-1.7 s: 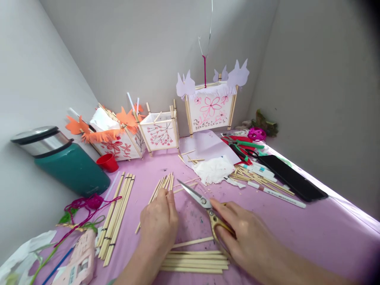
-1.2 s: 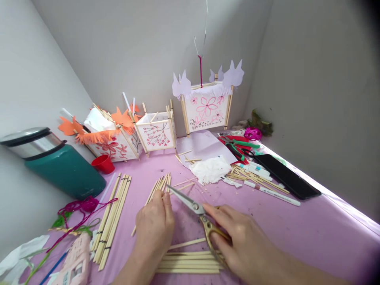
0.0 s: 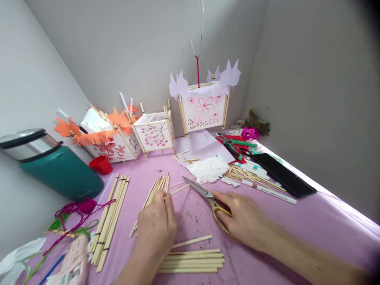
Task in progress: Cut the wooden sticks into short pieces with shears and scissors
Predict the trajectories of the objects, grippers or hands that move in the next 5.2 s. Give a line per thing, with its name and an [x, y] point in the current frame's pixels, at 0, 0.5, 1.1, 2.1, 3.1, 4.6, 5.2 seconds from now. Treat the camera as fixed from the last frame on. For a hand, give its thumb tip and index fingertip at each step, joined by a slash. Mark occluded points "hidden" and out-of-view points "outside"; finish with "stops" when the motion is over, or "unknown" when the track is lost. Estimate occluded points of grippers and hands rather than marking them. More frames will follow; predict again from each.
gold-handled scissors: [213, 200] [204, 210] [204, 210] [200, 214] [204, 211] [201, 212] [205, 198]
right hand: [219, 213]/[207, 201] [219, 216]/[204, 207] [220, 217]/[207, 213] [216, 222]/[199, 204] [216, 219]/[202, 200] [217, 220]/[201, 205] [218, 212]/[201, 192]

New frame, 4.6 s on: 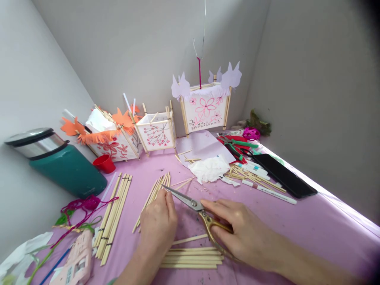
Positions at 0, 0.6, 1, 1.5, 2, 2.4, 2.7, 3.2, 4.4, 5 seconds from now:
gold-handled scissors: [201, 211] [205, 196] [206, 197] [207, 199] [207, 193] [207, 192] [206, 194] [202, 206] [211, 189] [212, 186]
wooden stick: hidden hidden [160, 192] [171, 195] [174, 201] [171, 212] [167, 216] [168, 212] [166, 199] [183, 221]
left hand: [167, 194]/[171, 202] [165, 191]/[168, 196] [164, 190]/[166, 195] [166, 192]/[166, 196] [176, 189]/[181, 190] [176, 188]/[182, 181] [176, 189]/[181, 181] [179, 190]/[182, 184] [157, 179]/[167, 177] [178, 203]/[174, 206]
right hand: [217, 218]/[201, 204] [217, 211]/[201, 191] [217, 208]/[203, 192] [217, 210]/[205, 193] [219, 206]/[206, 186] [217, 204]/[206, 184] [219, 202]/[206, 185] [217, 208]/[201, 191] [222, 199]/[210, 182] [221, 197]/[211, 180]

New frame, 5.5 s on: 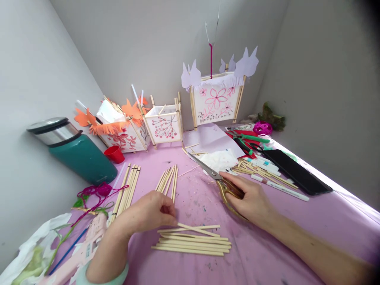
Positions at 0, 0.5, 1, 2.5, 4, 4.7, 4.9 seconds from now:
gold-handled scissors: [219, 180] [220, 181] [221, 197] [223, 175] [217, 193] stops
wooden stick: [175, 184] [175, 184] [175, 184] [186, 183] [182, 208] [181, 212] [182, 212]
left hand: [176, 222]/[176, 224] [181, 195]/[184, 196] [174, 193]/[170, 197] [190, 188]/[186, 185] [190, 185]/[189, 183] [190, 186]/[190, 177] [191, 187]/[191, 177]
right hand: [229, 191]/[219, 174] [230, 190]/[219, 174] [236, 201]/[218, 192] [226, 191]/[221, 170] [228, 205]/[213, 186] [228, 203]/[214, 182] [227, 203]/[214, 182]

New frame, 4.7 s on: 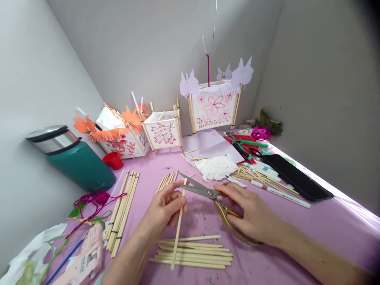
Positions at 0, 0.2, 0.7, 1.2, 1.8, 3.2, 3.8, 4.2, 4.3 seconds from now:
left hand: [189, 194]/[188, 185] [190, 195]/[190, 184] [189, 194]/[187, 201] [191, 195]/[187, 209] [196, 197]/[190, 212] [194, 196]/[193, 206] [196, 196]/[194, 204] [194, 196]/[193, 187] [194, 195]/[194, 192]
right hand: [228, 211]/[213, 189] [227, 211]/[213, 189] [226, 217]/[213, 193] [228, 216]/[213, 193] [223, 219]/[213, 194] [228, 216]/[213, 195] [226, 210]/[215, 198] [228, 207]/[217, 197] [229, 209]/[215, 194]

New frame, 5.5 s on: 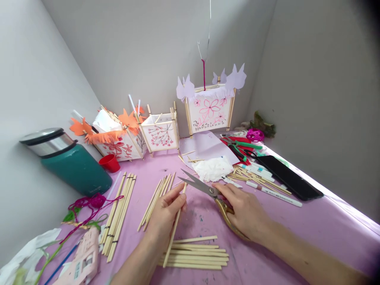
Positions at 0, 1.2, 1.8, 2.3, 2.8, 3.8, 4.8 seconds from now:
left hand: [188, 194]/[186, 185] [191, 197]/[188, 203] [190, 198]/[190, 194] [184, 193]/[184, 184] [187, 195]/[188, 194] [186, 194]/[190, 190] [185, 193]/[189, 194]
right hand: [224, 202]/[212, 187] [227, 211]/[211, 191] [221, 204]/[213, 196] [224, 204]/[212, 187] [228, 209]/[212, 193] [222, 203]/[212, 193] [223, 205]/[211, 194]

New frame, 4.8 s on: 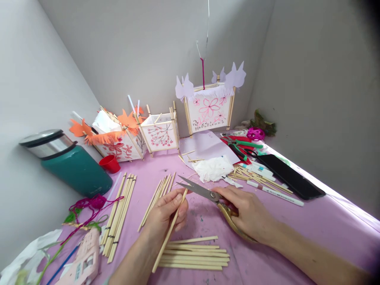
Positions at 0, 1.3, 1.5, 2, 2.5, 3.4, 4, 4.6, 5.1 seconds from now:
left hand: [185, 194]/[189, 195] [183, 190]/[187, 187] [187, 193]/[188, 188] [186, 194]/[188, 194] [185, 193]/[188, 192] [185, 192]/[186, 201] [183, 190]/[186, 187] [186, 191]/[184, 203] [185, 191]/[185, 205]

